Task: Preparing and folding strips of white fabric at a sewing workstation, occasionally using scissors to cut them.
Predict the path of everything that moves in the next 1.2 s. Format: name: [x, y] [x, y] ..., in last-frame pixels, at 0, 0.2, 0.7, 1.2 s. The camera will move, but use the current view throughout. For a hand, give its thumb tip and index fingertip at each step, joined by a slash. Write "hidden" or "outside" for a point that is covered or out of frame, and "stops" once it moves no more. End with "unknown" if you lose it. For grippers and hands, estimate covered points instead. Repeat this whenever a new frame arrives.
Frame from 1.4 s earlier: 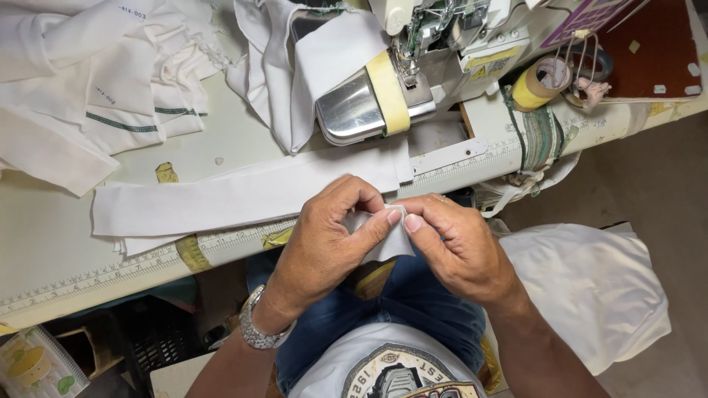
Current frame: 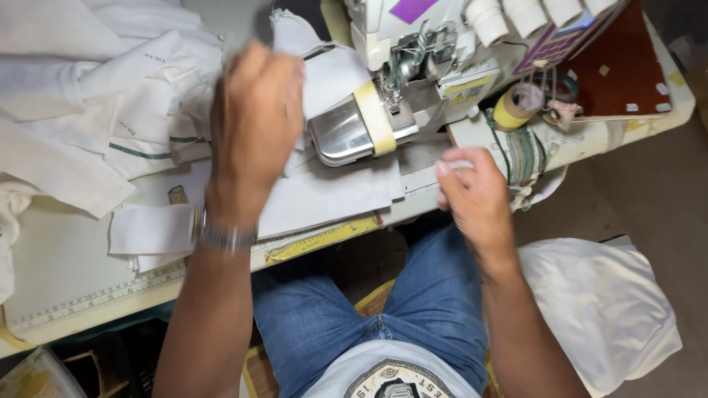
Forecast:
long white fabric strip: [271, 208] [271, 208] [250, 212] [236, 212]
left hand: [298, 84]/[302, 97] [366, 195]/[368, 186] [363, 199]/[367, 194] [60, 233]/[43, 221]
right hand: [439, 167]/[443, 162] [434, 190]/[434, 185] [375, 188]/[372, 194] [424, 173]/[424, 181]

